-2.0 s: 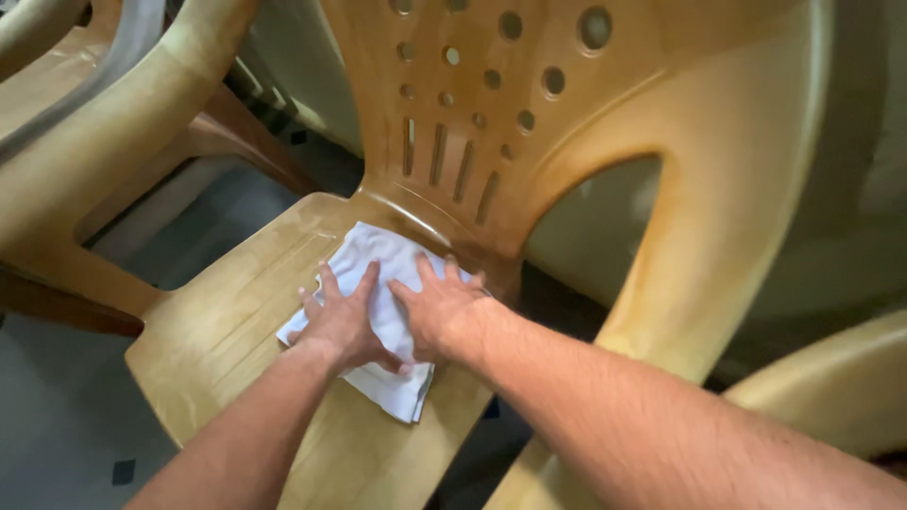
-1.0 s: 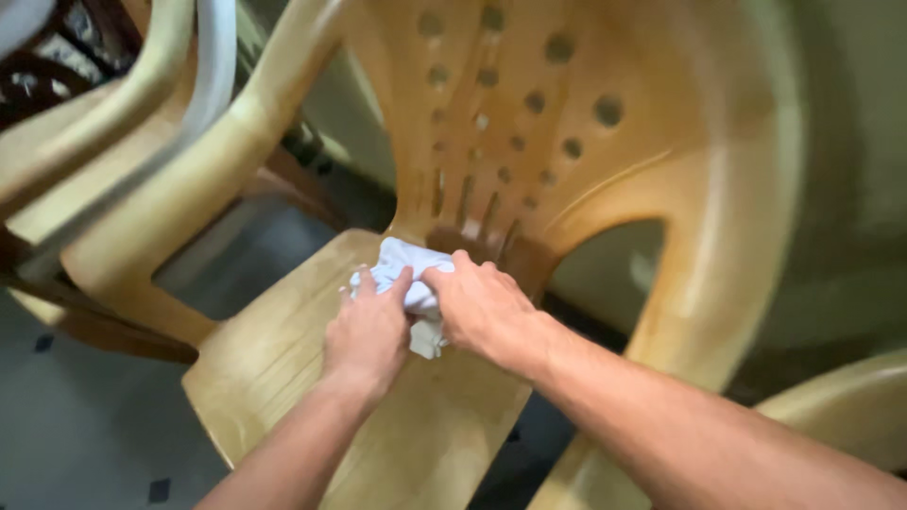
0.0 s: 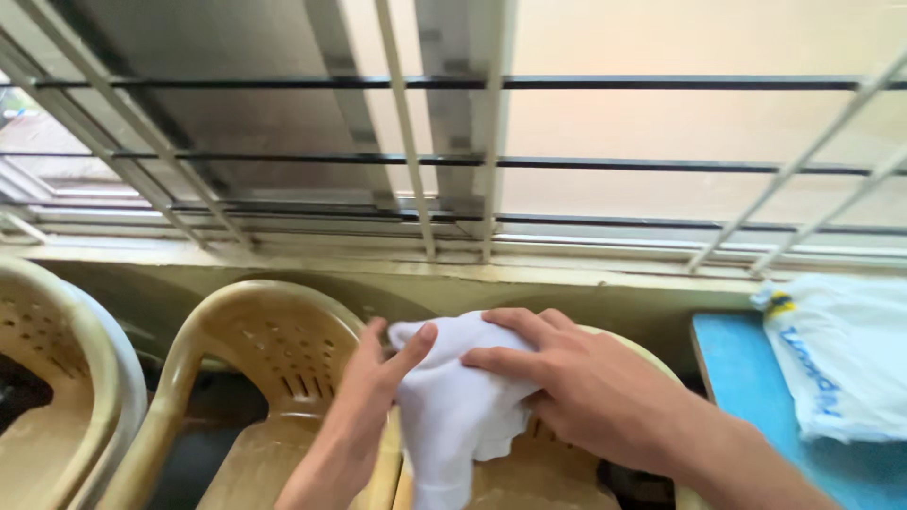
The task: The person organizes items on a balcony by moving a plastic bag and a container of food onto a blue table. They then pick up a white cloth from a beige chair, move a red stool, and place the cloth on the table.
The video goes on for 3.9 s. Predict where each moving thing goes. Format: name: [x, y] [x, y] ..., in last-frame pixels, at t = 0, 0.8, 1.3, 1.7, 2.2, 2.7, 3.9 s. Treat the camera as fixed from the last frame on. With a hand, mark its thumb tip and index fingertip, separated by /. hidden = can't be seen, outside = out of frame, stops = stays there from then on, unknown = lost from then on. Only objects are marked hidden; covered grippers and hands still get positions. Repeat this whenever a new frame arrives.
white cloth: [453, 392] [694, 379] [704, 393] [749, 397] [723, 322] [857, 366] [767, 348]
left hand: [430, 339]/[399, 324] [677, 306]/[648, 301] [678, 317]/[673, 313] [670, 345]/[637, 321] [729, 321]/[731, 277] outside/[868, 329] [774, 329]/[774, 288]
right hand: [540, 407]/[465, 363] [772, 350]/[736, 334] [778, 380]/[726, 361] [783, 393]/[794, 356] [737, 410]/[733, 344] outside/[826, 332] [864, 323]/[885, 300]

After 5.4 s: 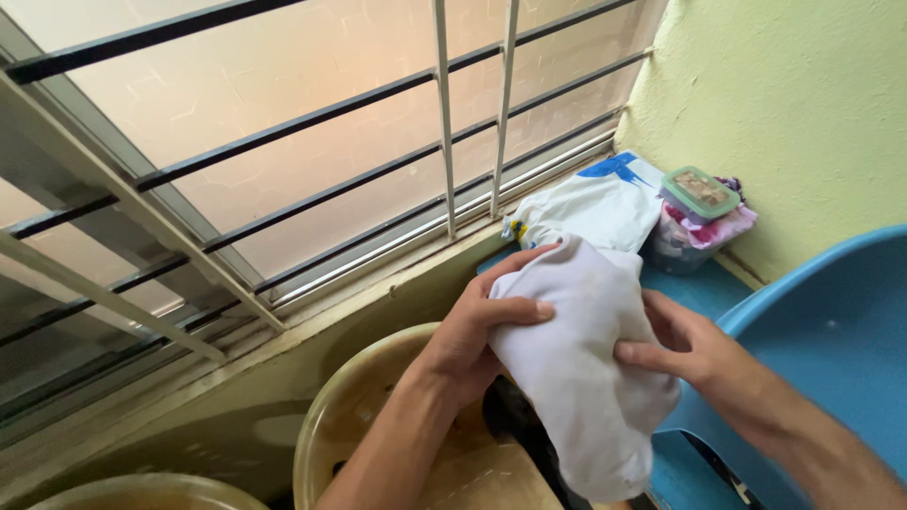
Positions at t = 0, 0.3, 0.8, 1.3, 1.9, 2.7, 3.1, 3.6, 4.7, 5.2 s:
white cloth: [581, 357] [588, 346] [627, 316] [606, 271] [624, 189] [606, 209] stops
left hand: [544, 313]/[562, 249] [566, 299]/[585, 237] [561, 203]/[535, 200] [602, 246]/[596, 196] [613, 156]/[614, 84] [589, 245]/[554, 146] [555, 399]/[521, 246] outside/[499, 408] outside/[851, 450] outside/[808, 445]
right hand: [624, 348]/[610, 297] [645, 327]/[653, 249] [659, 261]/[648, 242] [635, 272]/[653, 231] [652, 175]/[724, 159] [607, 262]/[642, 184] [608, 379]/[664, 247] outside/[762, 411] outside/[854, 463] outside/[847, 467]

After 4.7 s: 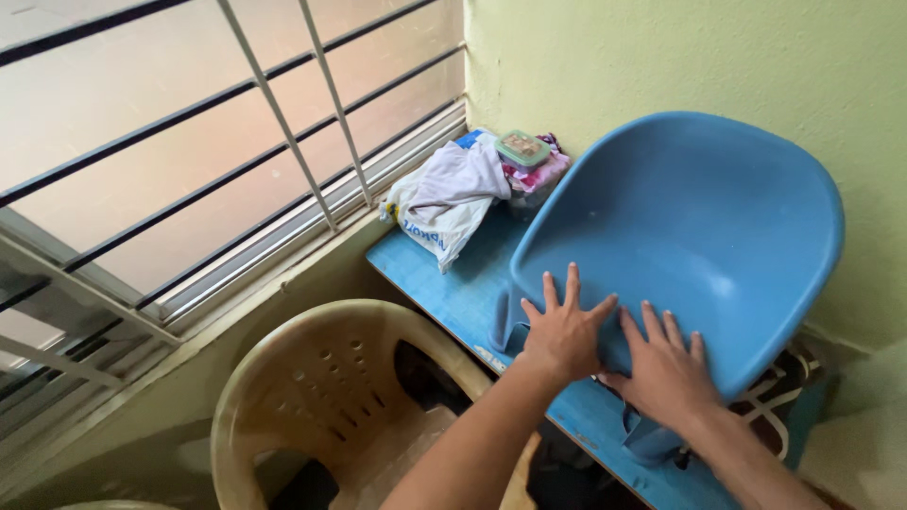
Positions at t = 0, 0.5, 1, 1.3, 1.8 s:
left hand: [600, 373]/[614, 296] [581, 359]/[583, 300] [472, 362]/[432, 235] [397, 397]/[342, 250] [374, 406]/[309, 263]
right hand: [602, 381]/[626, 307] [599, 387]/[622, 311] [499, 352]/[527, 230] [427, 373]/[442, 226] [408, 388]/[428, 237]

